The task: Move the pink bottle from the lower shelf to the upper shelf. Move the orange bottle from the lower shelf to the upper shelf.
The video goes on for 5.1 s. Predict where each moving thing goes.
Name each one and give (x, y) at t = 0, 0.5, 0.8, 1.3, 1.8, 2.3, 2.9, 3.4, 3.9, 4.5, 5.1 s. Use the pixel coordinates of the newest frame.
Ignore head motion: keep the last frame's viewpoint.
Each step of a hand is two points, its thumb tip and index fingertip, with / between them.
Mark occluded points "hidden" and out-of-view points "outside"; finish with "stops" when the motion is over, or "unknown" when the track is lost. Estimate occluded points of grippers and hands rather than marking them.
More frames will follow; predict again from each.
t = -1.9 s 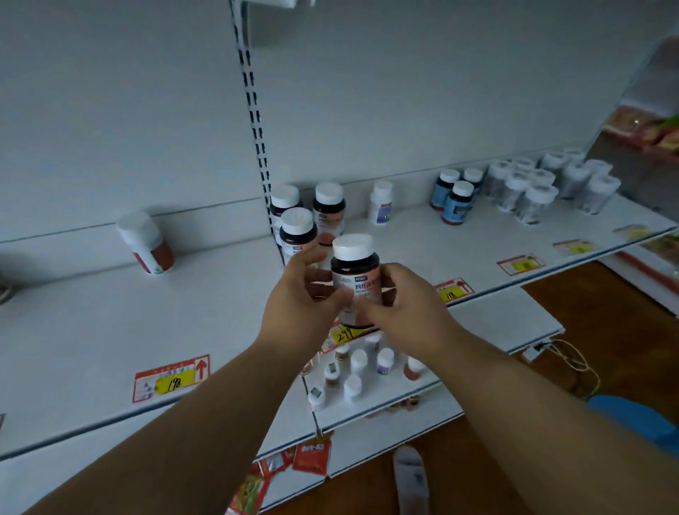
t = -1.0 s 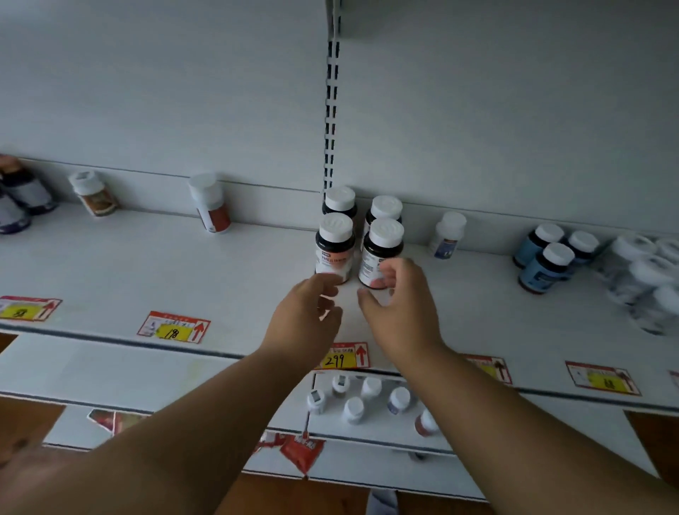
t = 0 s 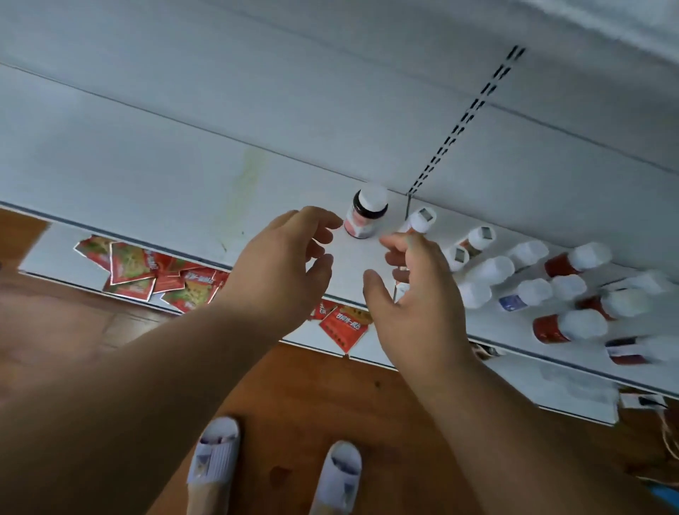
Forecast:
dark bottle with pink label: (366, 211) (367, 207) (333, 261) outside hidden outside outside stops
small orange-label bottle: (402, 291) (402, 291) (402, 291) (402, 291) (402, 291) (402, 291) (402, 291) (402, 291) (411, 268) outside hidden
left hand: (324, 255)/(338, 220) (353, 225)/(350, 198) (312, 267)/(315, 243) unknown
right hand: (363, 273)/(377, 238) (361, 221)/(375, 204) (342, 255)/(359, 229) unknown

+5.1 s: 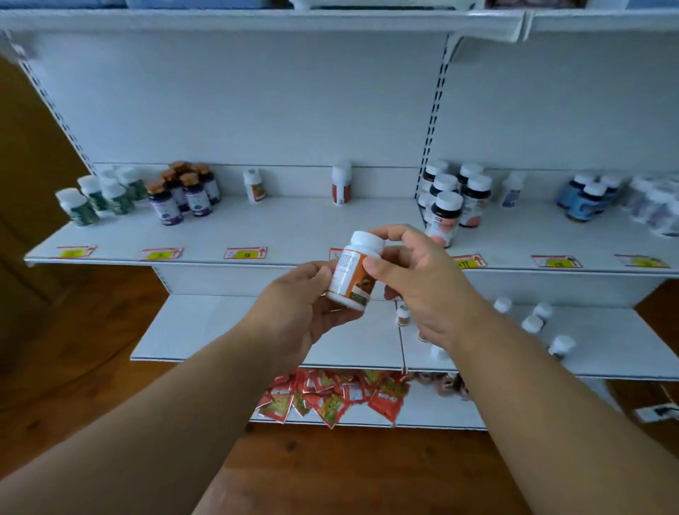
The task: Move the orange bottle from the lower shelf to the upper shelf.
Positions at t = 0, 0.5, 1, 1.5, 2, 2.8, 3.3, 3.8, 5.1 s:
small orange-label bottle: (355, 271) (338, 228) (282, 197) (273, 185) stops
small orange-label bottle: (403, 314) (403, 314) (403, 314) (403, 314) (403, 314) (403, 314) (403, 314) (418, 338) (264, 211)
left hand: (326, 268)/(349, 272) (319, 237)/(330, 238) (274, 207)/(273, 201) (258, 199)/(270, 191) (264, 201)/(269, 188) (433, 348)/(441, 334) (420, 336)/(424, 320) (417, 331)/(419, 323) (254, 206)/(253, 187)
right hand: (366, 261)/(366, 239) (343, 219)/(341, 198) (285, 192)/(285, 177) (274, 189)/(277, 178) (280, 197)/(290, 176) (452, 350)/(460, 337) (420, 349)/(426, 340) (420, 354)/(428, 345) (258, 217)/(271, 211)

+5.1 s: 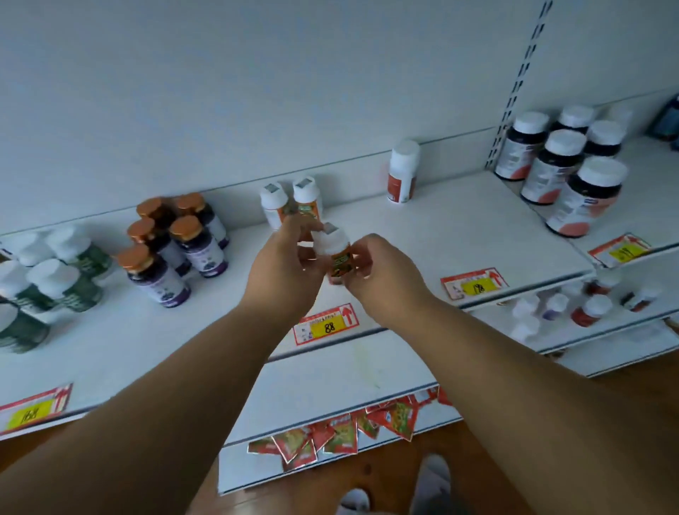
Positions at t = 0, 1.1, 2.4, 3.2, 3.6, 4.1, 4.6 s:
small orange-label bottle: (334, 253) (279, 226) stops
small orange-label bottle: hidden hidden (468, 302) (637, 404) (519, 317) (323, 230) (321, 223)
left hand: (328, 254)/(323, 227) (474, 319)/(478, 274) (470, 311)/(470, 293) (637, 424)/(639, 376) (510, 348)/(521, 284) (312, 239)/(308, 202) (321, 250)/(315, 215)
right hand: (338, 271)/(349, 252) (509, 311)/(508, 285) (474, 323)/(470, 309) (668, 429)/(674, 412) (552, 332)/(559, 312) (323, 238)/(334, 225) (335, 230)/(345, 211)

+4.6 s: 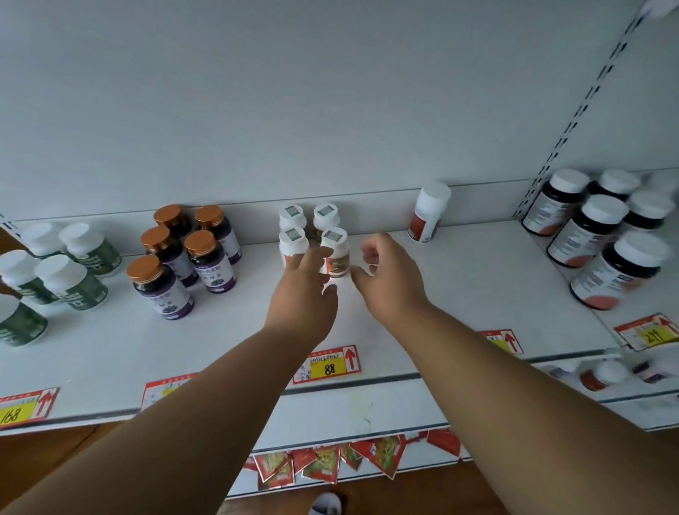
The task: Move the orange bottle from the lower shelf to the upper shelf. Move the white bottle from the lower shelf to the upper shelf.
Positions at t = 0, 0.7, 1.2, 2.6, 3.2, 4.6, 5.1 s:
white bottle with blue label: (532, 384) (532, 384) (532, 384) outside outside hidden hidden
left hand: (331, 286)/(331, 249) (661, 419)/(659, 380) (542, 404)/(535, 384) outside outside outside (566, 389)/(563, 377)
right hand: (348, 267)/(361, 248) outside (555, 409)/(558, 391) outside outside outside (581, 396)/(577, 372)

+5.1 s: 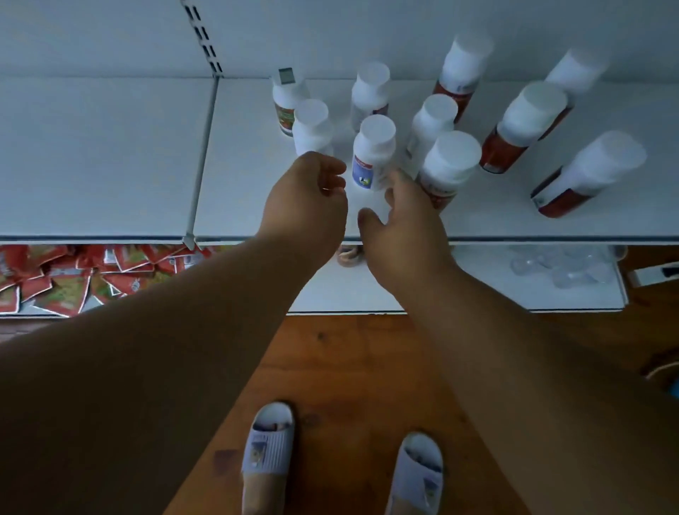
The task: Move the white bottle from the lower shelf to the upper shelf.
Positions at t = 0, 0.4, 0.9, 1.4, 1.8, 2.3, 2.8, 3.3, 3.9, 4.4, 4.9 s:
white bottle with blue label: (313, 127) (313, 127) (313, 127) (313, 127) (313, 127) (313, 127) (313, 127) (313, 127) (286, 175) hidden hidden

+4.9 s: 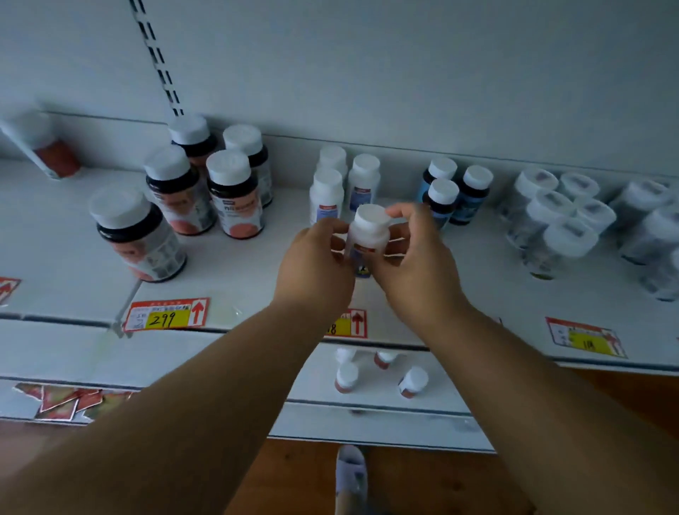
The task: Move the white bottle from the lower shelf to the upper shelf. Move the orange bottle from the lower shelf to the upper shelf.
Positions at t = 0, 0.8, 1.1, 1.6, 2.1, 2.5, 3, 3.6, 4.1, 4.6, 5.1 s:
small orange-label bottle: (283, 322) (283, 322) (283, 322) (283, 322) (284, 323) (213, 406) outside outside outside outside outside
white bottle with blue label: (367, 240) (358, 210) stops
left hand: (353, 250)/(349, 225) (251, 329)/(270, 293) (177, 406)/(194, 369) (244, 390)/(252, 371) (271, 338)/(275, 317) (202, 418)/(200, 385) outside outside outside outside outside
right hand: (356, 250)/(382, 213) (298, 335)/(321, 278) (189, 409)/(208, 356) (262, 401)/(272, 378) (281, 342)/(288, 326) (208, 420)/(218, 391) outside outside outside outside outside

